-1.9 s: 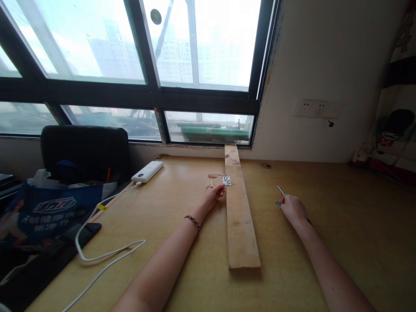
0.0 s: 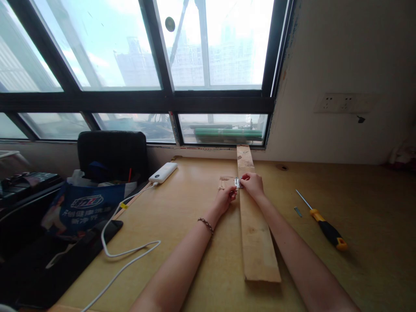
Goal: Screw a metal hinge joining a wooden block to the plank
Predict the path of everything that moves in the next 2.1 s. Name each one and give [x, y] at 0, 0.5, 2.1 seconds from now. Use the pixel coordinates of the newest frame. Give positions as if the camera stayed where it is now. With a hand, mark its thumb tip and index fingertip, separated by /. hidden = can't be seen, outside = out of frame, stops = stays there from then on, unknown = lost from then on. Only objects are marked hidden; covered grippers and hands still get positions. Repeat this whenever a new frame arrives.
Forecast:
left hand: [237, 187]/[236, 189] [236, 187]/[236, 189] [224, 186]/[226, 185]
right hand: [241, 179]/[241, 179] [236, 189]/[238, 167] [248, 168]/[250, 166]

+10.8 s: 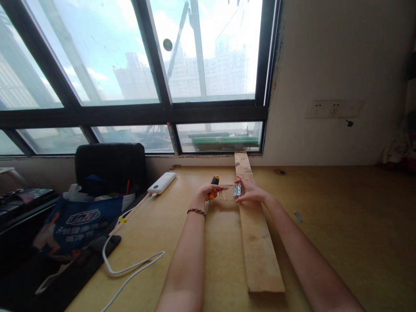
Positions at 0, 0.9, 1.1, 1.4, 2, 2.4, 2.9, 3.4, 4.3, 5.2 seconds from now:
yellow and black screwdriver: [212, 193] [212, 192] [212, 192] [210, 189] [206, 165] [215, 164] [218, 164] [222, 165] [230, 163] [230, 166]
left hand: [223, 188]/[220, 187] [224, 185]/[220, 184] [223, 185]/[219, 185] [221, 181]/[216, 182] [205, 149]/[202, 153] [213, 153]/[210, 155] [221, 154]/[217, 155] [231, 158]/[223, 157] [237, 163]/[229, 157] [240, 166]/[229, 164]

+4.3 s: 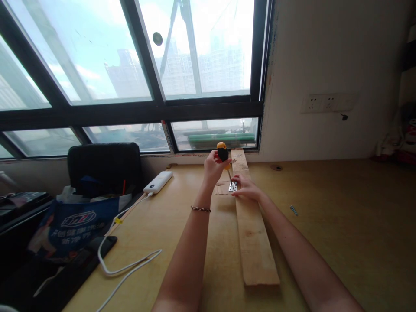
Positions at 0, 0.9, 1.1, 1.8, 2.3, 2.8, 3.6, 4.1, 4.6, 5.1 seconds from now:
yellow and black screwdriver: [225, 160] [225, 163] [229, 160] [224, 162] [224, 162] [219, 160] [215, 160] [220, 161] [224, 162] [227, 162]
left hand: [231, 160]/[223, 154] [234, 163]/[223, 161] [235, 162]/[224, 150] [233, 164]/[220, 158] [231, 164]/[228, 157] [224, 161]/[223, 155] [218, 163]/[218, 154] [223, 164]/[222, 154] [226, 165]/[228, 155] [230, 164]/[230, 158]
right hand: [232, 196]/[231, 179] [232, 196]/[232, 179] [233, 196]/[232, 179] [232, 195]/[232, 180] [232, 195]/[232, 179] [232, 196]/[232, 180] [235, 193]/[236, 174] stops

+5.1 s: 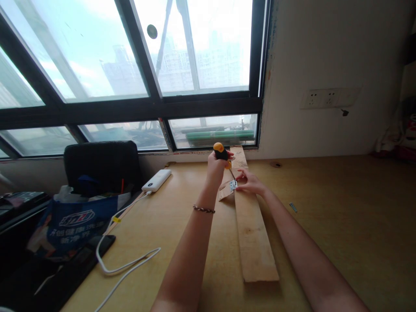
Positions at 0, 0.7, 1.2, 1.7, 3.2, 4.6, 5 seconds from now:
left hand: [228, 161]/[228, 155] [235, 158]/[226, 155] [231, 162]/[221, 153] [232, 162]/[225, 152] [232, 160]/[226, 148] [235, 161]/[229, 154] [240, 159]/[229, 154]

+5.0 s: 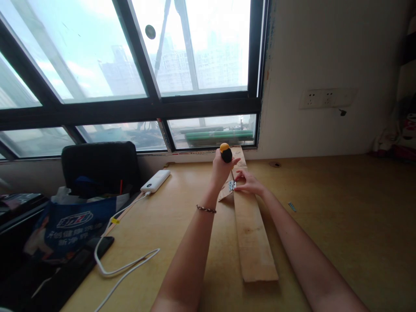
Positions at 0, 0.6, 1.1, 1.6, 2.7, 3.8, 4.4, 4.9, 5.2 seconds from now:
yellow and black screwdriver: [228, 159] [225, 159] [221, 160] [227, 161] [276, 227] [288, 222] [289, 224] [289, 226] [288, 222]
left hand: [239, 159]/[228, 154] [236, 162]/[230, 158] [225, 163]/[227, 159] [228, 167]/[234, 158] [286, 236]/[294, 236] [226, 206]/[228, 202] [231, 202]/[227, 203] [231, 197]/[233, 195] [227, 192]/[238, 191]
right hand: [235, 189]/[235, 173] [235, 189]/[235, 173] [235, 189]/[235, 173] [234, 189]/[236, 173] [273, 197]/[261, 204] [279, 208]/[281, 210] [280, 211]/[283, 211] [277, 208]/[282, 212] [287, 202]/[289, 203]

